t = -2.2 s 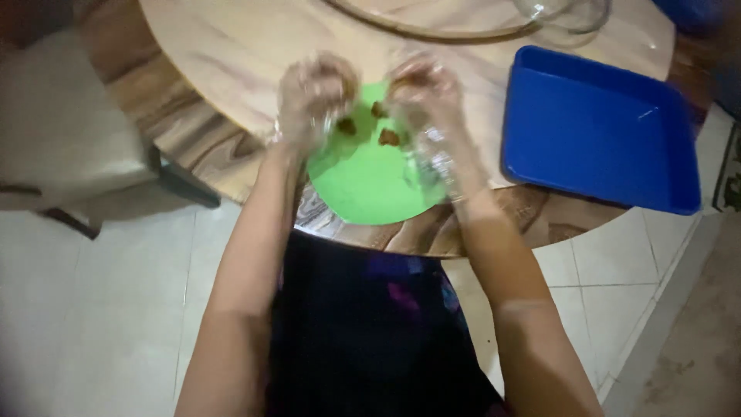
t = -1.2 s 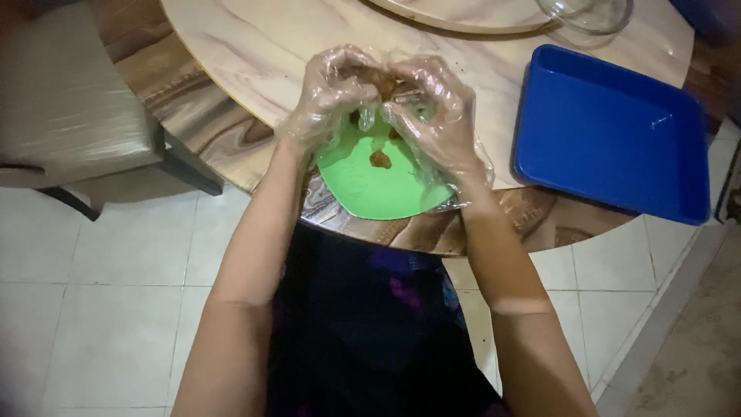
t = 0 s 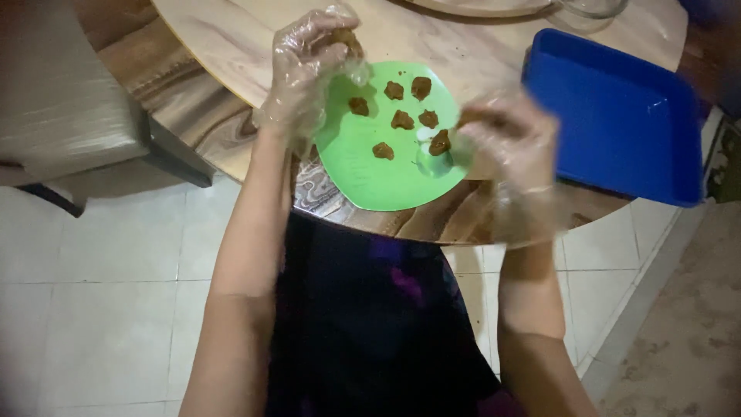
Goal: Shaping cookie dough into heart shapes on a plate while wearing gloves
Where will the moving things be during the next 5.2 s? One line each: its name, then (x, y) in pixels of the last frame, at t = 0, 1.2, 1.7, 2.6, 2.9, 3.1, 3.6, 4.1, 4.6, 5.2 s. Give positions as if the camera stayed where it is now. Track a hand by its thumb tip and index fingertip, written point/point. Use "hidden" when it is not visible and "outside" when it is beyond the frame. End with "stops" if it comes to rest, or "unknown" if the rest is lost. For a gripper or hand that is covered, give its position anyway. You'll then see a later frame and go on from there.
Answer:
brown dough lump: (345, 42) (359, 187) (346, 126) (347, 144) stops
small brown dough piece: (468, 117) (410, 162) stops
small heart-shaped dough piece: hidden (380, 189) (424, 163) (395, 189) stops
small brown dough piece: (428, 118) (428, 118) (428, 118) (434, 125) (440, 130) (437, 129) hidden hidden hidden hidden
left hand: (351, 54)/(353, 32) (378, 199)/(375, 177) (354, 133)/(354, 129) (358, 147)/(357, 127) (412, 187)/(410, 174) (400, 174)/(405, 168) (402, 202)/(405, 201) (392, 205)/(394, 202) (344, 168)/(339, 149) (343, 164)/(337, 144)
right hand: (468, 128)/(470, 111) (360, 203)/(370, 186) (430, 177)/(432, 154) (436, 145)/(426, 119) (438, 132)/(435, 122) (432, 98)/(434, 80) (416, 112)/(406, 90) (398, 184)/(385, 164) (437, 142)/(431, 123) (407, 95)/(405, 89)

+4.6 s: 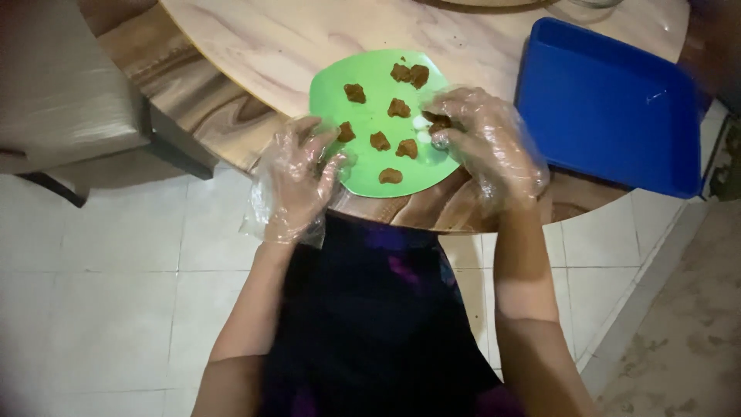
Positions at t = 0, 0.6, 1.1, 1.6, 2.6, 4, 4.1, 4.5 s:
rounded brown dough piece: (419, 75) (419, 75) (419, 75) (422, 70) (404, 67) (405, 56) (403, 56) (399, 59)
left hand: (340, 148)/(335, 130) (339, 145)/(333, 125) (339, 145)/(334, 132) (352, 124)/(348, 115) (390, 89)/(404, 55) (362, 9)/(423, 22) (368, 2)/(428, 34) (371, 5)/(428, 33)
right hand: (433, 123)/(427, 105) (404, 76)/(402, 69) (382, 161)/(375, 137) (417, 75)/(407, 62) (415, 61)/(405, 51) (384, 76)/(388, 48) (392, 67)/(391, 45) (399, 54)/(396, 38)

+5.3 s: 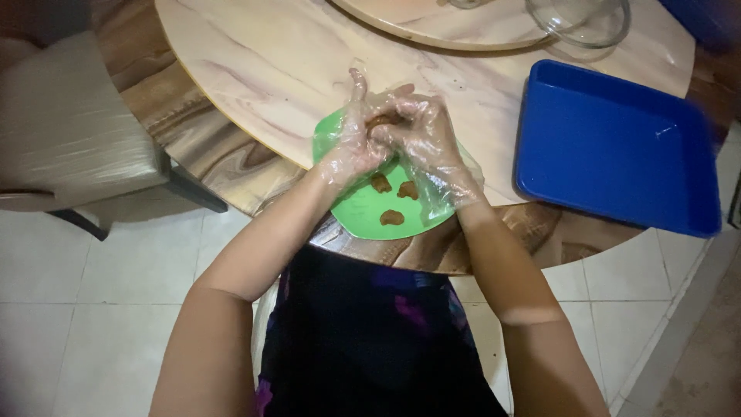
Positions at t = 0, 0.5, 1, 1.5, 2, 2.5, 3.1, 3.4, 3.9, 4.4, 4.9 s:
left hand: (356, 69)/(412, 88) (357, 65)/(401, 89) (357, 73)/(414, 86) (359, 70)/(416, 84) (356, 72)/(390, 108) (363, 69)/(422, 90) (351, 70)/(414, 85) (368, 71)/(407, 97) (352, 67)/(416, 81) (347, 63)/(413, 67) (364, 74)/(423, 91)
right hand: (374, 132)/(365, 115) (372, 119)/(371, 106) (371, 132)/(359, 129) (383, 110)/(372, 95) (376, 128)/(364, 117) (395, 106)/(380, 106) (374, 129)/(369, 112) (379, 115)/(379, 114) (382, 131)/(382, 113) (385, 117)/(376, 97) (382, 122)/(383, 117)

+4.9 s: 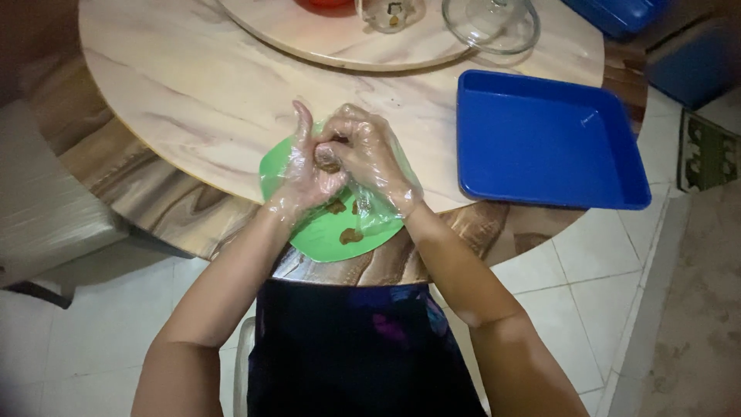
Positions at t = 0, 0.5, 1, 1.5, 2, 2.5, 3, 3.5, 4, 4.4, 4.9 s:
rounded brown dough piece: (329, 155) (329, 150) (329, 151) (330, 153) (332, 152) (322, 150) (300, 148) (325, 148) (316, 142) (321, 153) (314, 157)
left hand: (296, 106)/(357, 113) (292, 105)/(352, 119) (281, 93)/(341, 111) (306, 90)/(369, 112) (290, 101)/(359, 113) (269, 98)/(346, 99) (261, 97)/(338, 93) (284, 104)/(355, 109) (280, 98)/(346, 102) (281, 101)/(352, 104) (271, 100)/(340, 100)
right hand: (319, 150)/(318, 145) (325, 156)/(316, 137) (315, 144)/(318, 144) (314, 163)/(320, 125) (321, 132)/(315, 130) (328, 154)/(304, 145) (310, 152)/(292, 131) (317, 151)/(304, 145) (318, 144)/(307, 118) (317, 155)/(301, 151) (321, 144)/(316, 116)

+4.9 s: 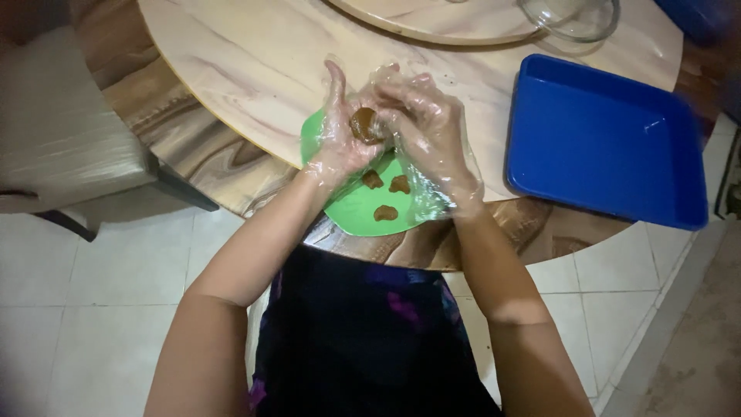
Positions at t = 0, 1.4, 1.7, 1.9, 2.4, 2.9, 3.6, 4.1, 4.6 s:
rounded brown dough piece: (367, 125) (373, 129) (371, 123) (375, 128) (362, 110) (359, 100) (375, 118) (376, 126) (359, 120)
left hand: (332, 58)/(403, 68) (339, 62)/(411, 78) (336, 66)/(397, 107) (335, 61)/(406, 70) (332, 60)/(404, 63) (318, 56)/(395, 53) (333, 59)/(404, 92) (342, 62)/(413, 90) (337, 59)/(402, 69)
right hand: (378, 113)/(379, 81) (372, 136)/(366, 97) (374, 134)/(354, 109) (362, 145)/(358, 104) (368, 121)/(359, 94) (358, 162)/(357, 115) (390, 136)/(371, 90) (379, 122)/(370, 107) (369, 117)/(365, 111)

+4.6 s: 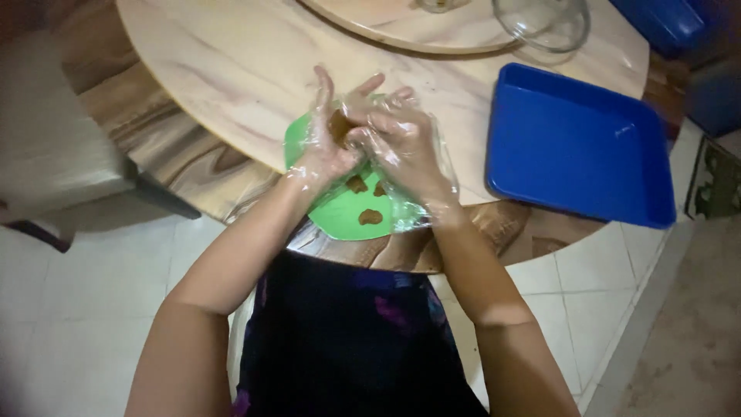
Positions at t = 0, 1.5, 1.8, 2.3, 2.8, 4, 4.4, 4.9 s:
left hand: (320, 66)/(385, 76) (319, 72)/(372, 109) (308, 68)/(377, 93) (309, 72)/(390, 76) (291, 73)/(378, 66) (309, 72)/(395, 79) (300, 70)/(389, 70) (314, 71)/(380, 102)
right hand: (353, 123)/(348, 117) (342, 129)/(344, 105) (360, 139)/(346, 106) (349, 128)/(348, 115) (340, 135)/(339, 121) (320, 143)/(327, 128) (340, 151)/(340, 110) (354, 133)/(350, 100)

